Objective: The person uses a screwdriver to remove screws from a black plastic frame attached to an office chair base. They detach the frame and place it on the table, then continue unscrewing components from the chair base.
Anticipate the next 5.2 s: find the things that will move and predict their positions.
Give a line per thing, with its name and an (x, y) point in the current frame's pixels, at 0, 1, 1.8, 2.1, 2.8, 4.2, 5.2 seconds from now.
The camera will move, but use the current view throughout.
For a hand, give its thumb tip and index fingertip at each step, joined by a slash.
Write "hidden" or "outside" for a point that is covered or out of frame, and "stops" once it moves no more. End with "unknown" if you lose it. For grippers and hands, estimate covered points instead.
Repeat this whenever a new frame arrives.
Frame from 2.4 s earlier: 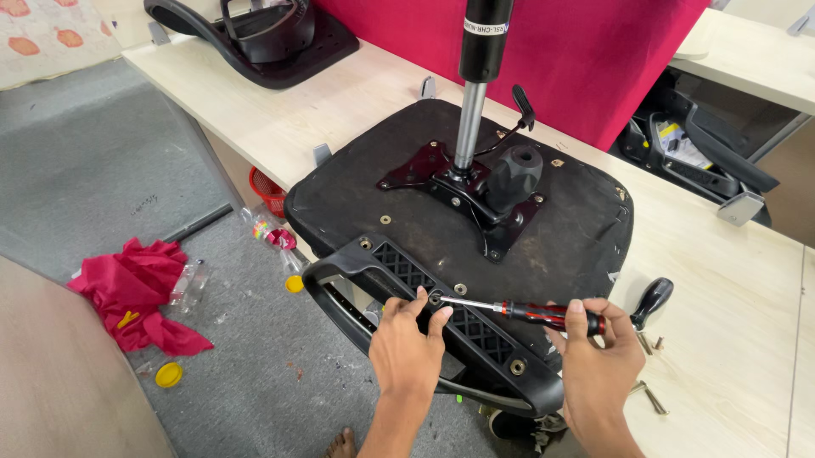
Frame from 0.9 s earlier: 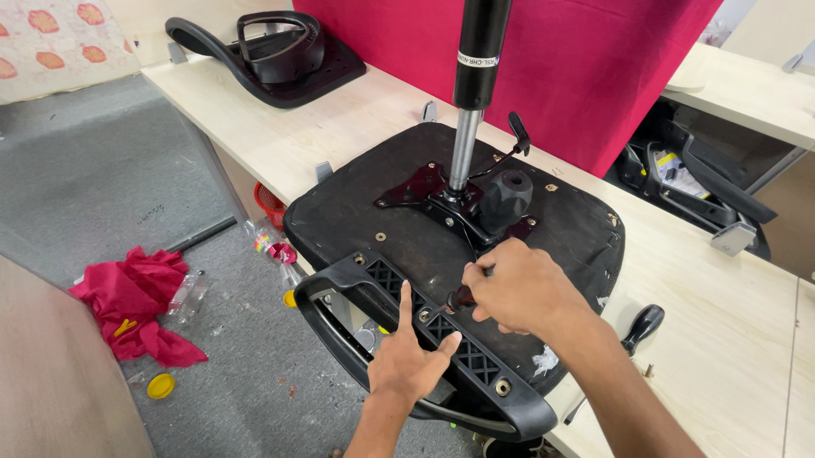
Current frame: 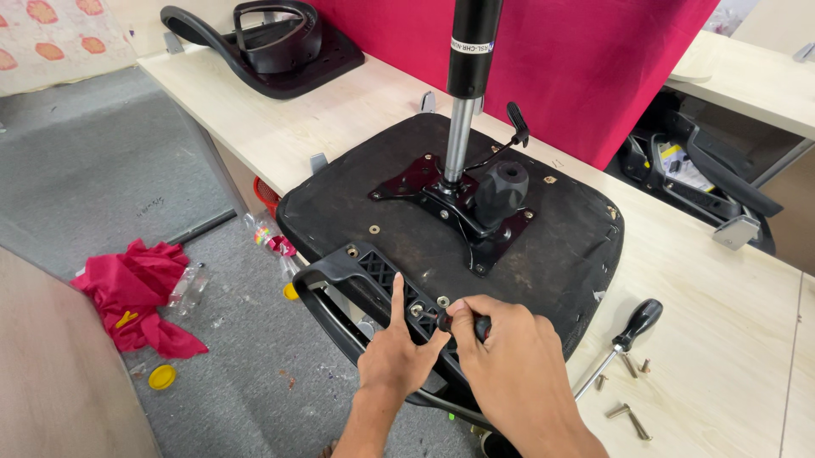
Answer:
red and black screwdriver: (463, 323) (443, 322) (352, 345) (345, 349) (346, 364) (433, 383) (457, 371)
left hand: (448, 333)/(389, 276) (454, 319)/(412, 274) (453, 318)/(387, 340) (460, 317)/(383, 342) (459, 318)/(389, 339) (456, 321)/(394, 348) (384, 278)/(396, 309)
right hand: (452, 305)/(456, 305) (430, 287)/(420, 298) (332, 340)/(351, 315) (316, 352)/(337, 332) (311, 362)/(328, 366) (410, 338)/(415, 340) (439, 372)/(422, 363)

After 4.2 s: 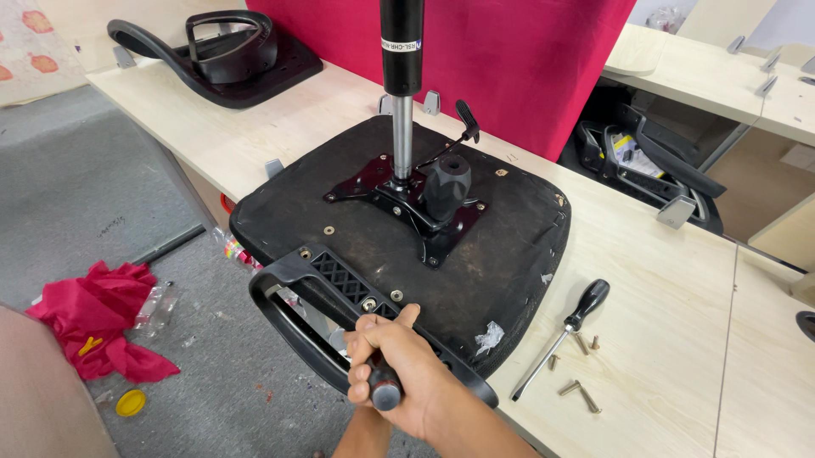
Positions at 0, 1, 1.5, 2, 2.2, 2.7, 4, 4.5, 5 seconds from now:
red and black screwdriver: (381, 375) (405, 362) (383, 389) (360, 404) (360, 420) (351, 362) (351, 389) (380, 369) (402, 385)
left hand: (415, 317)/(358, 349) (342, 280)/(360, 311) (359, 278)/(338, 325) (363, 285)/(381, 326) (365, 287)/(354, 333) (381, 283)/(343, 334) (384, 285)/(332, 331) (377, 284)/(348, 331) (376, 285)/(344, 329)
right hand: (357, 334)/(363, 335) (387, 365)/(372, 357) (345, 357)/(375, 385) (317, 383)/(354, 392) (304, 400)/(345, 406) (315, 411)/(323, 414) (321, 375)/(368, 386) (366, 340)/(378, 334) (394, 364)/(408, 362)

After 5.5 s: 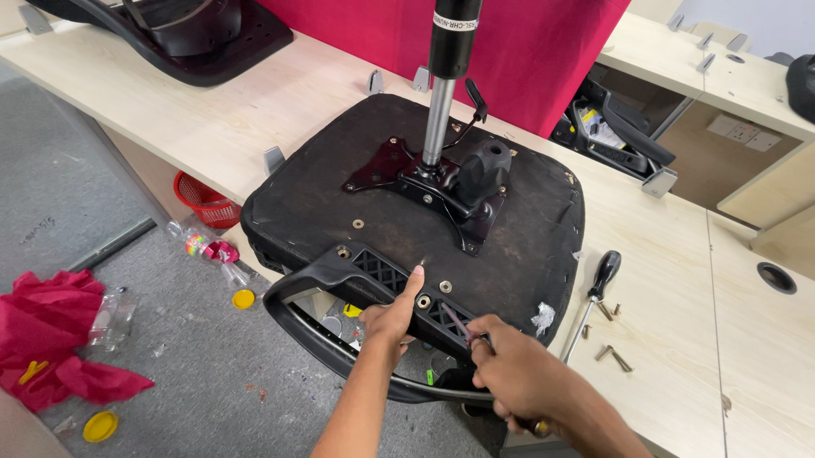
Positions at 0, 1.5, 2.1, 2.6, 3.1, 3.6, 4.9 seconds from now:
red and black screwdriver: (486, 356) (459, 349) (462, 353) (456, 349) (442, 357) (480, 336) (430, 303)
left hand: (421, 270)/(375, 320) (423, 270)/(391, 315) (424, 273)/(378, 319) (421, 272)/(376, 319) (420, 271)/(395, 323) (424, 271)/(386, 312) (422, 269)/(409, 311)
right hand: (480, 344)/(473, 337) (450, 346)/(456, 358) (459, 354)/(461, 358) (458, 354)/(452, 354) (438, 362)/(444, 329) (448, 335)/(466, 332) (422, 319)/(434, 291)

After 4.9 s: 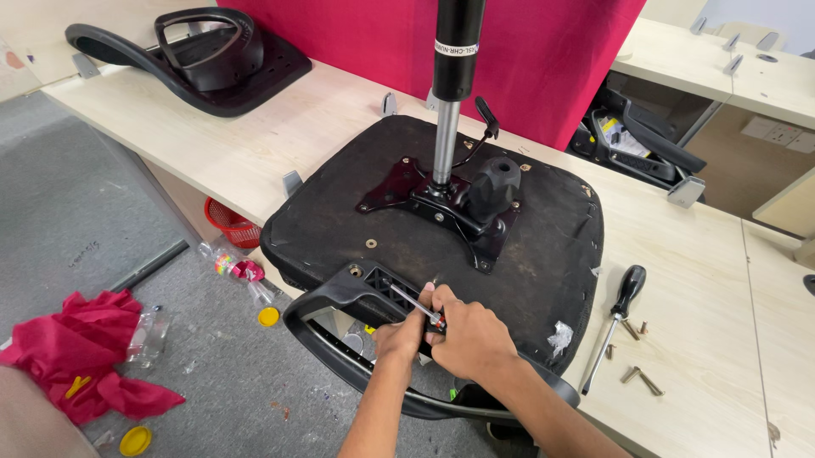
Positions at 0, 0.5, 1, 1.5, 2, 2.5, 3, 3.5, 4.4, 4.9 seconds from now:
red and black screwdriver: (439, 322) (479, 352) (479, 382) (486, 369) (474, 369) (440, 384) (457, 392) (440, 389) (446, 397) (432, 398)
left hand: (432, 288)/(422, 329) (432, 288)/(396, 331) (431, 290)/(390, 340) (436, 289)/(373, 342) (433, 290)/(395, 340) (434, 288)/(391, 342) (435, 293)/(389, 342) (423, 282)/(376, 334) stops
right hand: (432, 339)/(444, 310) (467, 350)/(467, 338) (459, 363)/(452, 367) (472, 353)/(454, 361) (453, 356)/(449, 368) (429, 377)/(423, 375) (440, 370)/(433, 373) (425, 380)/(437, 362) (439, 355)/(422, 364) (429, 374)/(415, 373)

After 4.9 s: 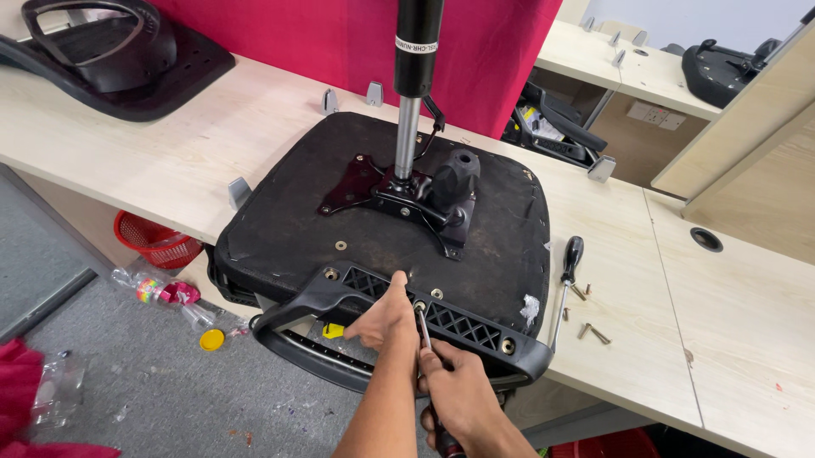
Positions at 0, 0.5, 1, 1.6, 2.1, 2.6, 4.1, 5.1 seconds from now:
red and black screwdriver: (433, 379) (446, 361) (439, 342) (443, 342) (439, 343) (440, 342) (462, 359) (373, 300)
small metal washer: (419, 307) (419, 294) (410, 284) (409, 281) hidden hidden hidden hidden
left hand: (404, 274)/(360, 328) (402, 276)/(357, 333) (404, 290)/(321, 323) (415, 275)/(415, 274) (418, 266)/(418, 263) (410, 270)/(414, 254) (420, 286)/(407, 237) (343, 318)/(316, 273)
right hand: (428, 357)/(412, 360) (430, 358)/(434, 340) (437, 348)/(431, 337) (436, 344)/(427, 333) (435, 343)/(424, 337) (436, 341)/(425, 336) (454, 317)/(433, 320) (373, 312)/(358, 291)

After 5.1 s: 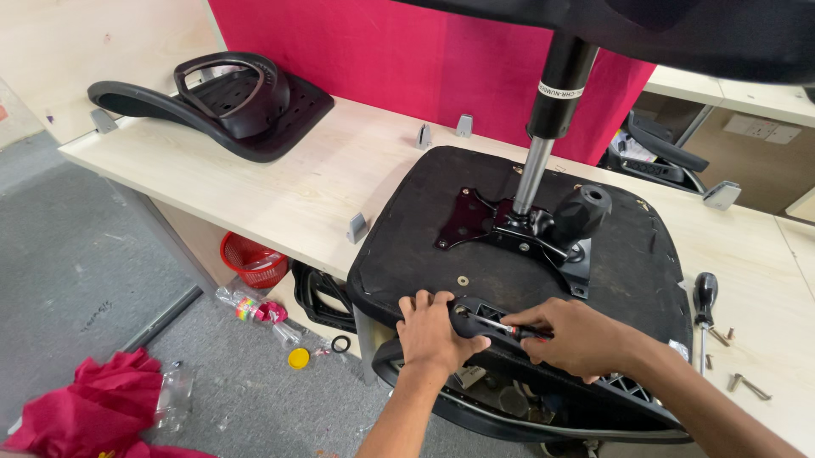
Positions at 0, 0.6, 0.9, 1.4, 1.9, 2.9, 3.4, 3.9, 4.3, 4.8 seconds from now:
red and black screwdriver: (525, 333) (526, 323) (523, 341) (520, 306) (506, 288) (516, 297) (483, 265) (480, 251) (475, 252) (455, 250)
left hand: (484, 348)/(449, 301) (484, 351)/(451, 303) (485, 345)/(450, 301) (484, 346)/(448, 302) (486, 344)/(449, 301) (483, 344)/(447, 303) (485, 341)/(448, 299) (484, 337)/(446, 296) (422, 298)/(380, 326) (425, 288)/(368, 320)
right hand: (530, 347)/(503, 323) (518, 331)/(493, 318) (508, 346)/(499, 327) (512, 316)/(491, 313) (495, 303)/(487, 309) (488, 286)/(483, 280) (471, 221)/(468, 261) (477, 190)/(485, 218) (469, 193)/(469, 225) (432, 197)/(451, 218)

